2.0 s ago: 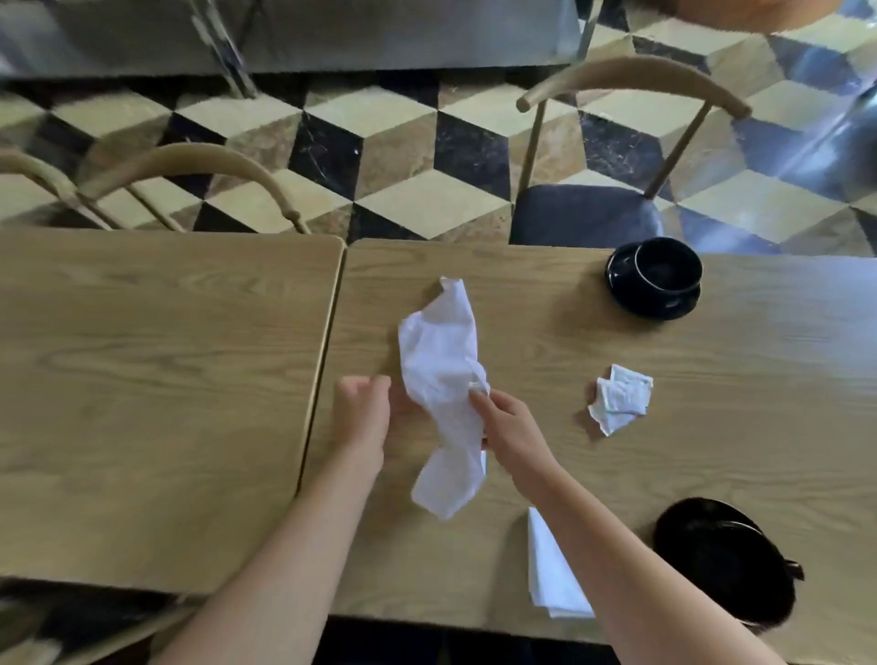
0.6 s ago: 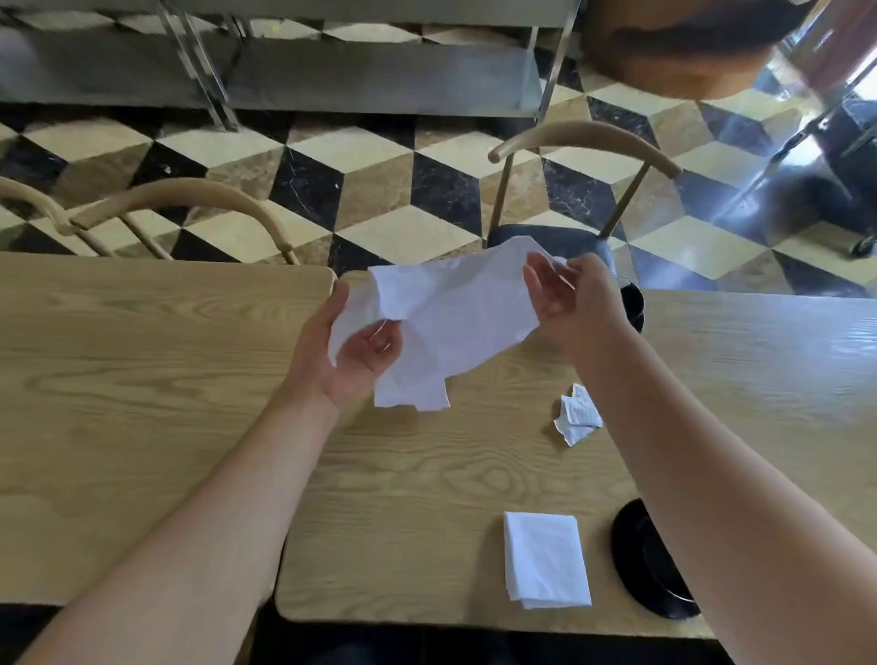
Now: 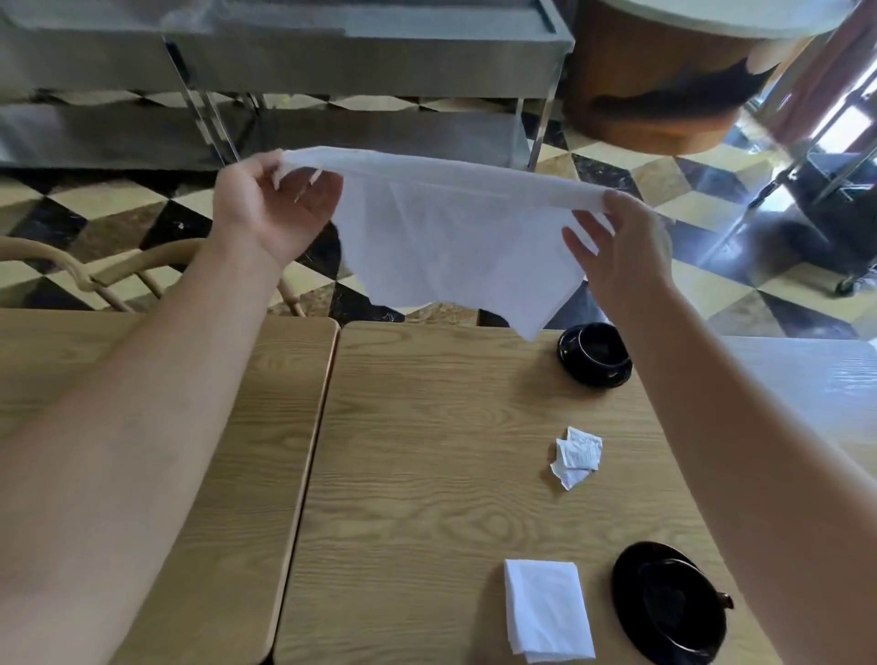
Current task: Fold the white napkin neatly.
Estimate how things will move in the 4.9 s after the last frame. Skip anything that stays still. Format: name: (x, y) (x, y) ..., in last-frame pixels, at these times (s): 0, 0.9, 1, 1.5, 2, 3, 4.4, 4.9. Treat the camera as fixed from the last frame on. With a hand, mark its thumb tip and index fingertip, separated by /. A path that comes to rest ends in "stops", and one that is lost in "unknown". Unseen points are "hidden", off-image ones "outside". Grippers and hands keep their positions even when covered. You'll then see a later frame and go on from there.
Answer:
white cloth napkin: (452, 236) (418, 452) (419, 443) (418, 395) (420, 387) (424, 403) (483, 409) (484, 412)
left hand: (290, 166)/(307, 166) (283, 548)/(292, 548) (279, 525)/(279, 529) (330, 350)/(322, 355) (338, 359)/(325, 369) (323, 435)/(312, 433) (447, 391)/(434, 393) (435, 388)/(446, 381)
right hand: (599, 201)/(595, 192) (511, 551)/(505, 555) (521, 528)/(514, 539) (518, 364)/(513, 367) (494, 354)/(502, 369) (517, 444)/(526, 446) (523, 411)/(534, 414) (528, 404)/(530, 402)

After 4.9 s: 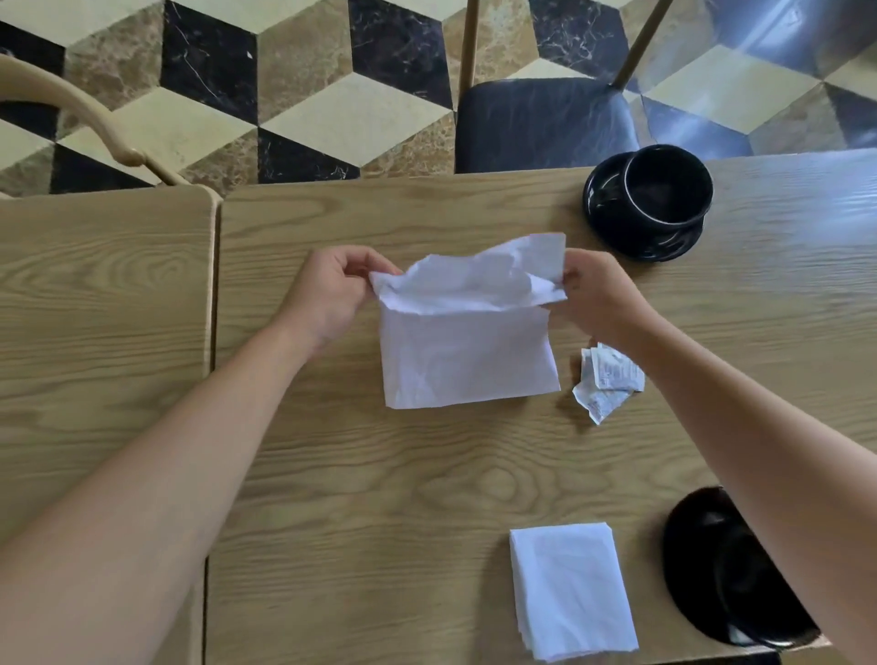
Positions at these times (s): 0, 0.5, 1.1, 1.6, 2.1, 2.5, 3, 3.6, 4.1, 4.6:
white cloth napkin: (469, 326) (481, 393) (476, 382) (475, 389) (470, 393) (454, 378) (456, 389) (457, 414) (473, 430) (780, 257)
left hand: (385, 293)/(398, 285) (393, 378)/(399, 340) (383, 365)/(409, 354) (383, 392)/(393, 398) (420, 394)/(407, 387) (433, 357)/(427, 353) (426, 379)/(433, 363) (411, 397)/(430, 401) (464, 425)/(413, 389) (733, 247)/(729, 235)
right hand: (540, 302)/(544, 299) (580, 372)/(545, 348) (568, 354)/(558, 360) (567, 354)/(541, 358) (441, 400)/(436, 347) (458, 344)/(453, 334) (501, 378)/(495, 376) (524, 389)/(493, 381) (493, 433)/(494, 437) (802, 280)/(815, 270)

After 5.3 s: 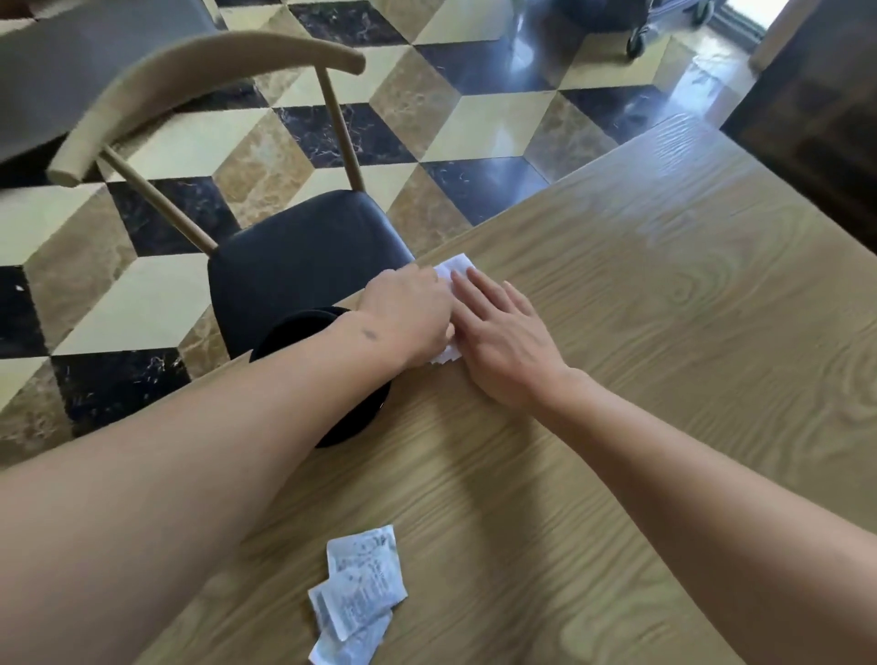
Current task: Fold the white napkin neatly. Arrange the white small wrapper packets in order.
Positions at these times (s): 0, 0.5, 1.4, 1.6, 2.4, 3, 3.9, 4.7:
small white packet: (363, 548) (363, 548) hidden hidden (279, 604) (221, 532) (165, 488) (154, 475)
small white packet: (362, 592) (362, 592) (353, 590) (353, 600) outside (271, 576) (212, 464) (212, 441)
small white packet: (348, 642) (348, 642) (348, 642) (332, 649) (247, 637) (236, 627) stops
left hand: (450, 309)/(438, 288) (448, 338)/(427, 270) outside outside/(326, 656) (249, 644)/(239, 629) (192, 555)/(195, 569) (161, 571)/(171, 495) (244, 630)/(197, 634)
right hand: (457, 328)/(444, 286) (452, 334)/(460, 290) (343, 643)/(361, 559) (336, 643)/(376, 588) (274, 652)/(256, 637) (219, 570)/(236, 561) (244, 534)/(215, 477) (309, 626)/(337, 558)

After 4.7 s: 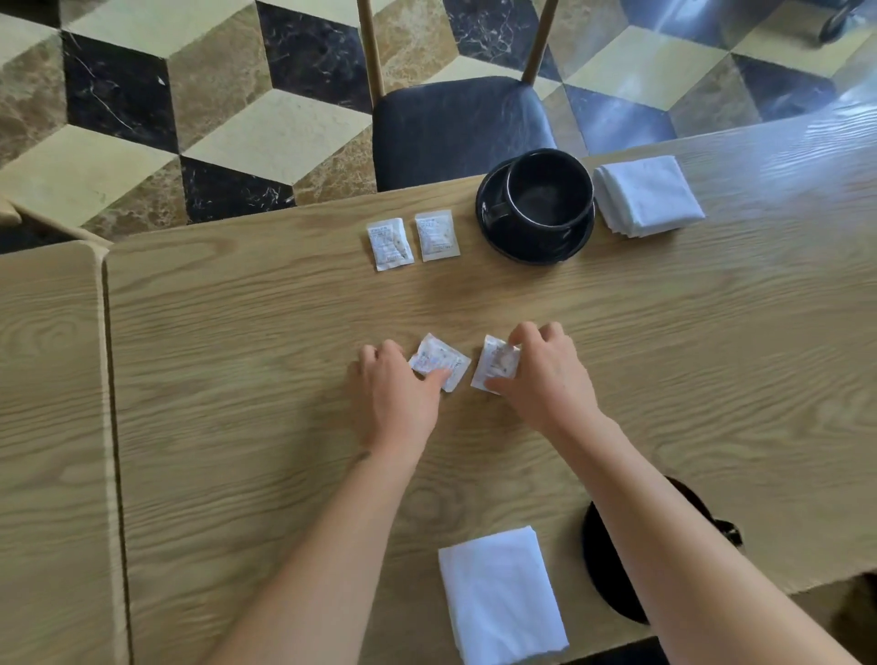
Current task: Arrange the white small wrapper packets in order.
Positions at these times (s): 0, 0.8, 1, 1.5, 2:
small white packet: (440, 362) (737, 467) (788, 500) (734, 508) (735, 511)
small white packet: (497, 365) (869, 516) outside (814, 500) (810, 513)
left hand: (444, 368)/(405, 361) (734, 454)/(723, 448) (778, 484)/(778, 471) (732, 478)/(737, 482) (735, 476)/(730, 469)
right hand: (487, 382)/(514, 348) (848, 482)/(835, 479) (853, 518)/(874, 504) (788, 483)/(793, 485) (789, 486)/(812, 490)

